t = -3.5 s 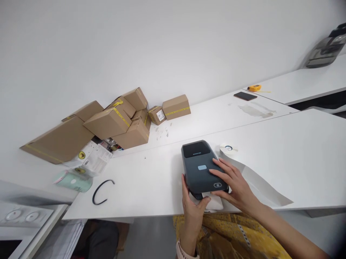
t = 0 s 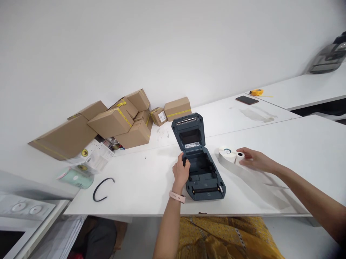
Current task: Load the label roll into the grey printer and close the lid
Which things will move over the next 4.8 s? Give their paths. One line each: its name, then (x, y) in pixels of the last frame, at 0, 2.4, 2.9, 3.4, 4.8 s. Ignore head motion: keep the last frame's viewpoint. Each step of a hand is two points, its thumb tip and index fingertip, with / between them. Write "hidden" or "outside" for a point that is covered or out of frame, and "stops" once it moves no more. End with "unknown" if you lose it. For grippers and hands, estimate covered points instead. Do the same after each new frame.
large white label roll: (227, 155) (196, 165) stops
left hand: (187, 161)/(184, 154) (188, 161)/(180, 152) (190, 177)/(184, 169) (189, 191)/(183, 182) (193, 178)/(189, 168)
right hand: (240, 160)/(237, 153) (195, 174)/(188, 163) (196, 168)/(190, 159) (196, 109)/(190, 113) (215, 179)/(217, 169)

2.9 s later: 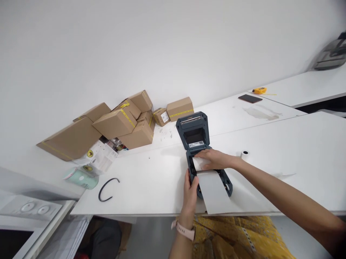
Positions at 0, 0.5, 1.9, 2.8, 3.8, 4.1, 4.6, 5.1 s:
left hand: (195, 176)/(189, 168) (195, 189)/(188, 181) (199, 175)/(194, 166) (221, 199)/(227, 216) (185, 181)/(185, 170) (186, 181)/(185, 171) (193, 186)/(188, 174) (193, 187)/(187, 175)
right hand: (201, 166)/(195, 157) (201, 107)/(194, 111) (222, 177)/(222, 167) (228, 183)/(217, 171) (216, 184)/(207, 176) (212, 184)/(206, 176) (216, 192)/(215, 166) (219, 185)/(225, 163)

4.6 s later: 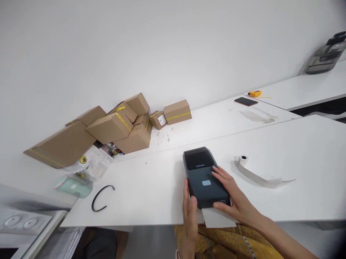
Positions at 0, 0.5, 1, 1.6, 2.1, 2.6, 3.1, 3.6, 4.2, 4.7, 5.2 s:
large white label roll: hidden hidden (202, 169) (202, 169) (201, 169) (200, 170) (211, 168) (229, 160) (224, 159) stops
left hand: (191, 196)/(185, 182) (191, 197)/(184, 183) (180, 161)/(177, 155) (189, 163)/(182, 154) (188, 163)/(180, 154) stops
right hand: (215, 202)/(214, 175) (218, 194)/(223, 170) (198, 142)/(198, 131) (194, 127)/(197, 111) (204, 177)/(192, 164) (207, 178)/(193, 166) (222, 177)/(202, 162) (236, 168)/(224, 155) (229, 167)/(221, 154) (249, 156)/(236, 144) (249, 164)/(240, 164)

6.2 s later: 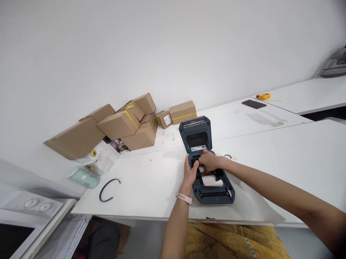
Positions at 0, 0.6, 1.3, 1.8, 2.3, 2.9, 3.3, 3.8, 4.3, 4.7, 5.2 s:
left hand: (197, 160)/(188, 154) (197, 160)/(189, 154) (197, 160)/(189, 154) (200, 168)/(187, 160) (213, 196)/(193, 178) (213, 197)/(189, 187) (214, 199)/(195, 185) (214, 204)/(193, 188) (200, 187)/(192, 178) (201, 187)/(193, 179) (209, 209)/(209, 216)
right hand: (206, 174)/(205, 169) (206, 173)/(205, 170) (210, 166)/(203, 168) (215, 198)/(204, 194) (227, 180)/(217, 172) (206, 122)/(202, 122) (226, 189)/(216, 177) (224, 194)/(214, 186) (220, 184)/(227, 172) (222, 185)/(226, 173) (229, 194)/(219, 181)

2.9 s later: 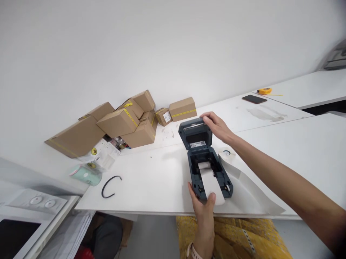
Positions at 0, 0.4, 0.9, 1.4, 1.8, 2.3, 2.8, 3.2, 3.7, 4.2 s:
left hand: (212, 192)/(189, 183) (213, 194)/(194, 181) (212, 198)/(192, 184) (199, 182)/(191, 173) (200, 182)/(192, 175) (207, 203)/(208, 210) (223, 195)/(230, 209) (223, 197)/(229, 210) (225, 198)/(236, 215) (182, 180)/(183, 173)
right hand: (204, 118)/(201, 119) (224, 184)/(214, 173) (222, 189)/(212, 181) (219, 180)/(226, 168) (220, 180)/(225, 169) (227, 188)/(217, 176) (230, 191)/(218, 179) (230, 190)/(218, 179) (230, 190)/(218, 179) (215, 187)/(208, 176)

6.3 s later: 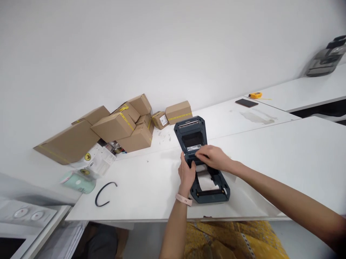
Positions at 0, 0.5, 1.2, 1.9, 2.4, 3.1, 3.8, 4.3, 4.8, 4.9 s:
large white label roll: (223, 157) (223, 157) (223, 157) (224, 158) (232, 155) (200, 166) stops
small white label roll: (201, 168) (220, 163) (245, 155) hidden hidden hidden (239, 157) (239, 157) hidden hidden
left hand: (192, 162)/(183, 152) (189, 162)/(182, 153) (188, 162)/(183, 153) (189, 162)/(184, 153) (189, 162)/(182, 154) (191, 161)/(186, 153) (192, 162)/(186, 154) (188, 172)/(185, 167) (185, 175)/(188, 172) (181, 176)/(184, 172)

